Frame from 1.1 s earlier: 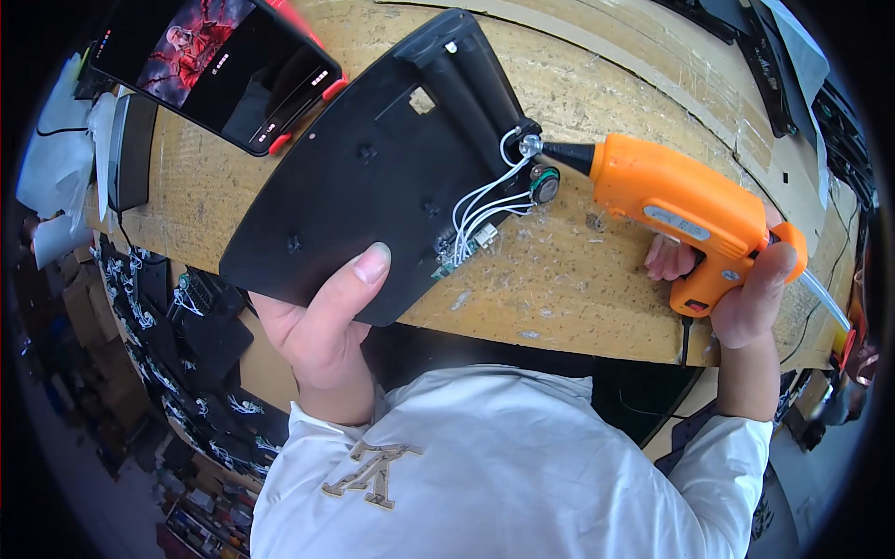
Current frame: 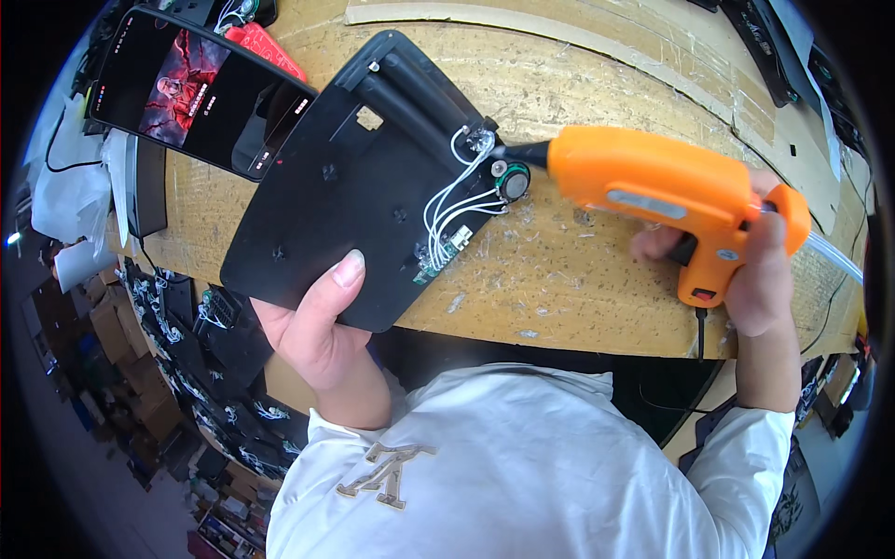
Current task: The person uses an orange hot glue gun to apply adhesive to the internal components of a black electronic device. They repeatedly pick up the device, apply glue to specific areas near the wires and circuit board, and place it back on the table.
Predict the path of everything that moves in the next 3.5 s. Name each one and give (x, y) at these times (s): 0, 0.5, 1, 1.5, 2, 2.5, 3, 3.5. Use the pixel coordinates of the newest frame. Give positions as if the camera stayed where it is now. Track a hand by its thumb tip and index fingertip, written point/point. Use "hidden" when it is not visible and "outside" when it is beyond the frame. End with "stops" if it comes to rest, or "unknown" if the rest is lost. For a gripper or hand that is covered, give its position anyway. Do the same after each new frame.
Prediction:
black plastic device panel with wires: (364, 189) (366, 189) (362, 190) (373, 333) (426, 426) (430, 416) (437, 412) (447, 419)
orange hot glue gun: (675, 196) (675, 182) (675, 196) (705, 178) stops
left hand: (346, 271)/(307, 189) (341, 280)/(304, 188) (336, 280)/(306, 184) (343, 374)/(313, 283) (407, 425)/(376, 355) (410, 416)/(378, 343) (418, 412)/(385, 348) (432, 415)/(389, 307)
right hand: (783, 200)/(661, 200) (786, 220)/(663, 189) (765, 242)/(666, 203) (706, 283)/(755, 229) (525, 464)/(502, 447) (525, 458)/(506, 445) (529, 443)/(517, 442) (547, 453)/(517, 437)

